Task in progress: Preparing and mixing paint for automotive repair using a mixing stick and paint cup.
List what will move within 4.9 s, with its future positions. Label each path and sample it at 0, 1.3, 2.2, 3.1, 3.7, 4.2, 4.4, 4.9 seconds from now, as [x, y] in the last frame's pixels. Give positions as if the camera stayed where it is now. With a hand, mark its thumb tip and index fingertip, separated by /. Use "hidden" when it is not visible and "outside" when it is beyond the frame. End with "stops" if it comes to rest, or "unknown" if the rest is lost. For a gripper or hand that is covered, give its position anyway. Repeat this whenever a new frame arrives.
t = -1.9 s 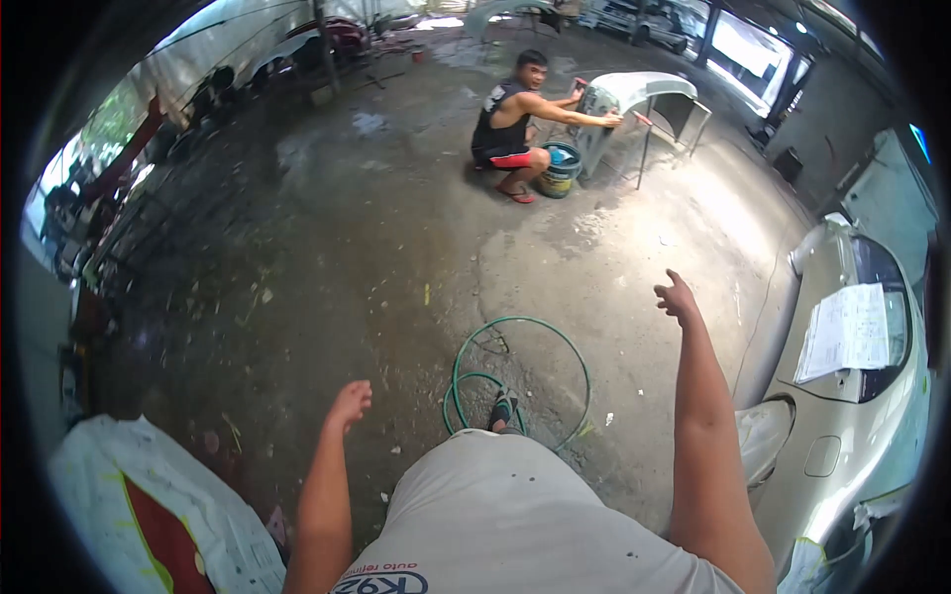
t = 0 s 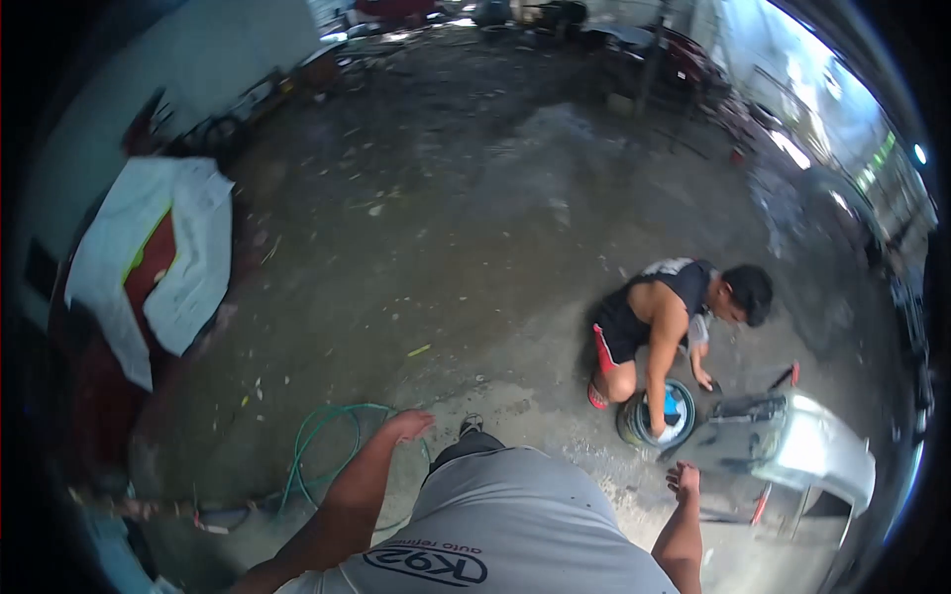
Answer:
left hand: [433, 420]/[432, 420] [356, 445]/[361, 451] [446, 358]/[445, 364] [431, 404]/[430, 407] [435, 398]/[432, 403] [477, 376]/[472, 381] [489, 375]/[484, 381] [492, 377]/[487, 384]
right hand: [680, 462]/[677, 463] [683, 414]/[681, 420] [683, 473]/[680, 473] [696, 443]/[692, 444] [688, 436]/[683, 440] [696, 446]/[694, 442] [697, 448]/[695, 445] [702, 456]/[697, 455]

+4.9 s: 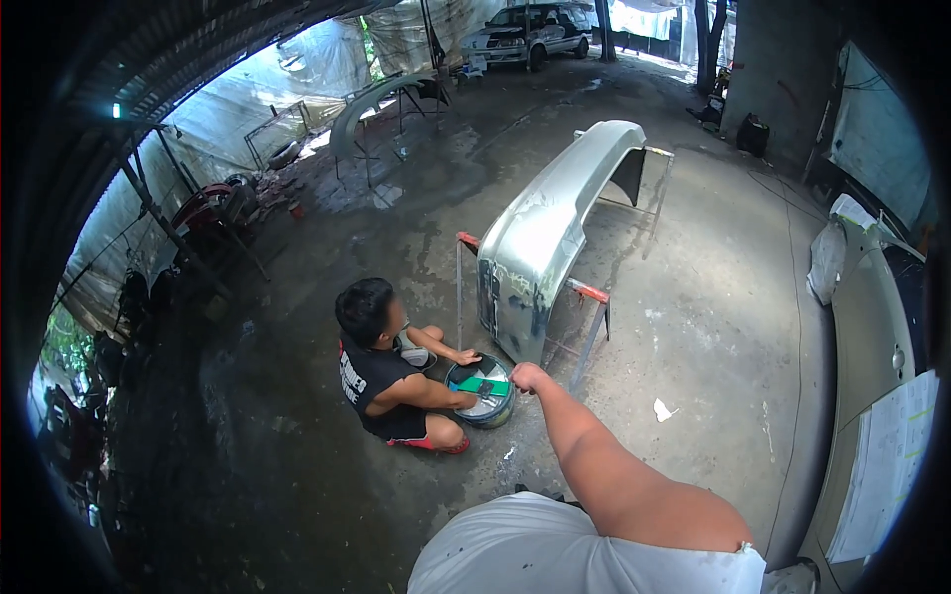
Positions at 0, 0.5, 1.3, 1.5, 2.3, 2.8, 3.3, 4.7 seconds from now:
left hand: [394, 569]/[403, 572] [395, 570]/[405, 573] outside outside outside outside outside [405, 590]/[415, 592]
right hand: [512, 378]/[510, 382] [505, 379]/[508, 382] [511, 384]/[511, 386] [510, 384]/[510, 386] [518, 390]/[516, 393] [518, 387]/[517, 389] [517, 389]/[515, 392] [495, 374]/[519, 361]

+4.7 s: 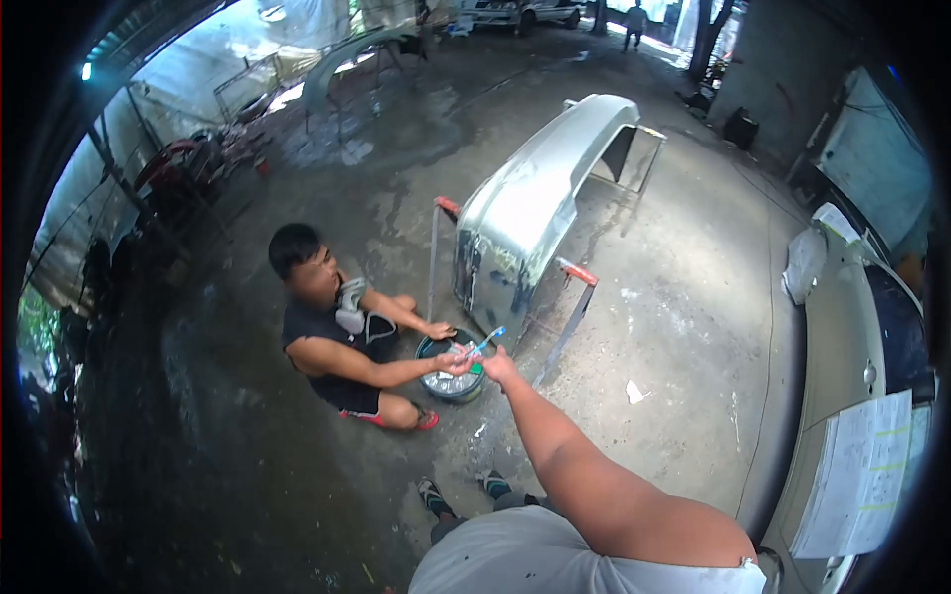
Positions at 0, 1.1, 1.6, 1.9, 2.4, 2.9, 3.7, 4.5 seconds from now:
small blue-tipped stick tool: [487, 340] [578, 553] outside outside hidden outside hidden hidden
left hand: [388, 583]/[397, 583] [576, 105]/[556, 27] outside/[484, 582] outside outside unknown
right hand: [477, 358]/[501, 344] [580, 545]/[578, 543] outside outside unknown

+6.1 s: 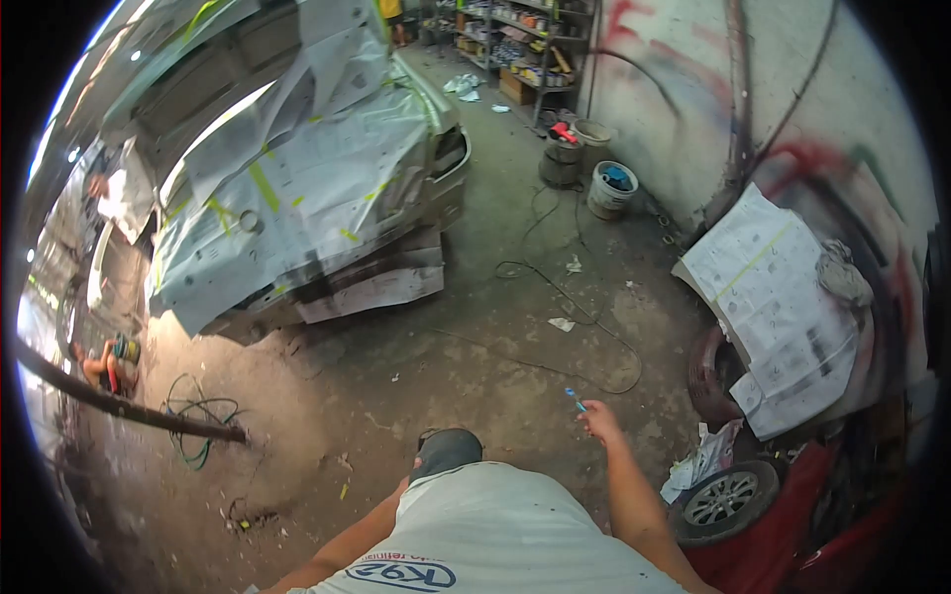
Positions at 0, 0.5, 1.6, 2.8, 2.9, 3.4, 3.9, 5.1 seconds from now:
small blue-tipped stick tool: [576, 401] [565, 295] [577, 341] [711, 409] [706, 405] [700, 377] [685, 370] [634, 270]
left hand: [410, 453]/[413, 471] [567, 303]/[578, 311] [573, 338]/[577, 335] [709, 408]/[715, 403] [706, 399]/[711, 395] [700, 373]/[701, 371] [688, 366]/[692, 361] [639, 267]/[644, 271]
right hand: [584, 416]/[582, 406] [574, 316]/[574, 307] [596, 135]/[585, 122] [641, 157]/[635, 144] [639, 157]/[633, 148] [637, 153]/[631, 148] [605, 155]/[591, 144] [582, 142]/[573, 139]

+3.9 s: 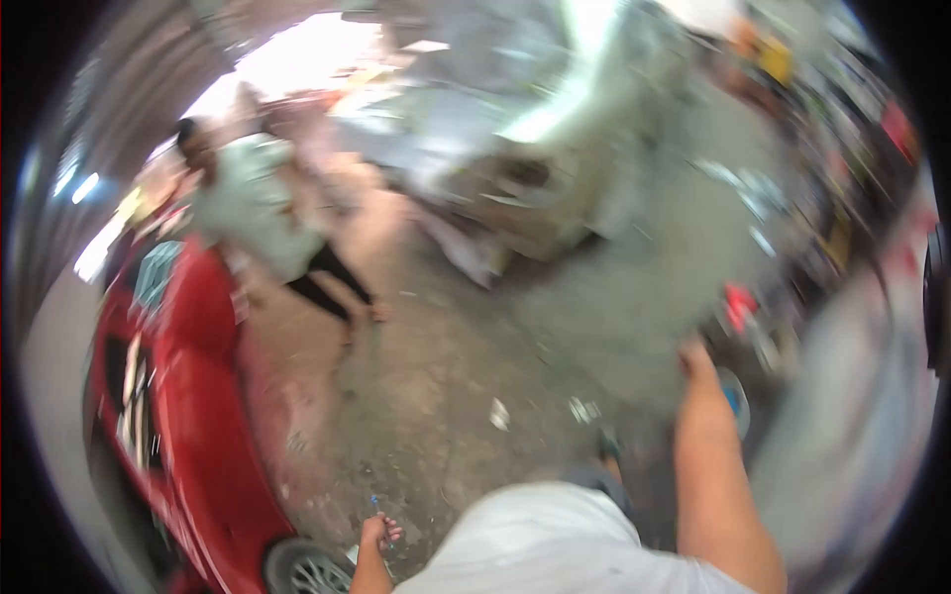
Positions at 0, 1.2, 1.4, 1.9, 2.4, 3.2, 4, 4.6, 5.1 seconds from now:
small blue-tipped stick tool: [374, 506] [480, 435] [485, 449] [465, 468] [530, 451] [595, 379] hidden hidden hidden
red heat gun: [739, 304] [739, 304] [739, 304] [739, 304] [736, 297] [653, 297] [551, 393] [548, 399] [553, 403]
left hand: [383, 513]/[389, 520] [485, 441]/[489, 452] [488, 454]/[493, 465] [477, 476]/[481, 484] [531, 465]/[535, 466] [607, 387]/[596, 386] [578, 392]/[572, 391] [582, 400]/[572, 398] [586, 402]/[578, 404]
right hand: [677, 353]/[690, 328] [701, 321]/[706, 310] [692, 320]/[696, 307] [702, 339]/[703, 329] [727, 319]/[736, 319] [672, 324]/[662, 313] [603, 399]/[576, 378] [604, 409]/[569, 379] [608, 409]/[574, 378]

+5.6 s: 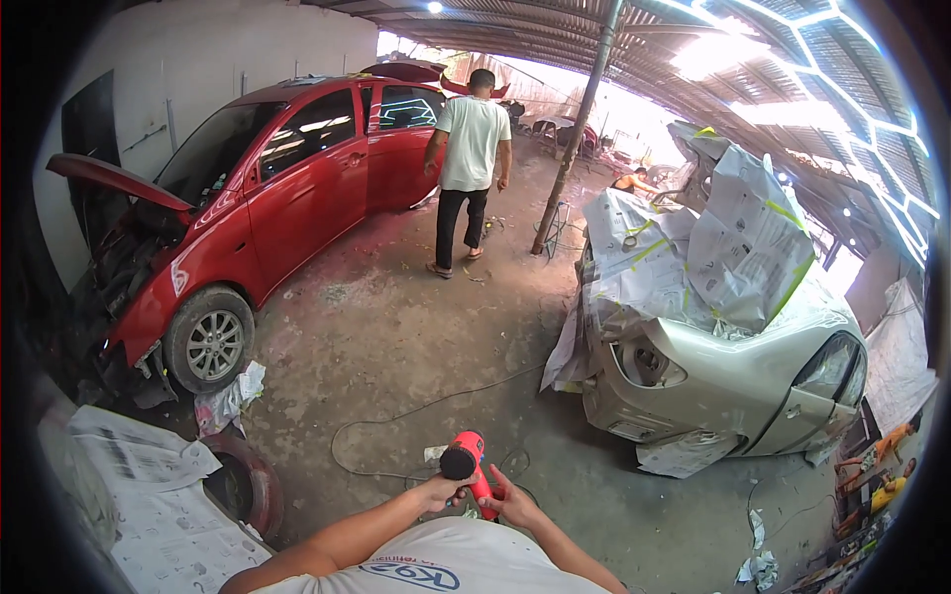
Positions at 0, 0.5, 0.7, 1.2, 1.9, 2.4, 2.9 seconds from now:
small blue-tipped stick tool: hidden hidden [481, 467] [482, 473] [421, 494] [390, 503] [382, 502]
red heat gun: [465, 457] [465, 457] [465, 459] [466, 464] [473, 466] [521, 506] [574, 562]
left hand: [480, 476]/[474, 481] [475, 473]/[475, 483] [475, 475]/[473, 484] [476, 480]/[474, 485] [481, 491]/[475, 491] [399, 515]/[385, 514] [386, 507]/[378, 517]
right hand: [480, 499]/[495, 465] [477, 499]/[492, 466] [479, 500]/[494, 466] [481, 504]/[496, 472] [474, 505]/[485, 478] [520, 537]/[535, 523] [554, 581]/[556, 581]

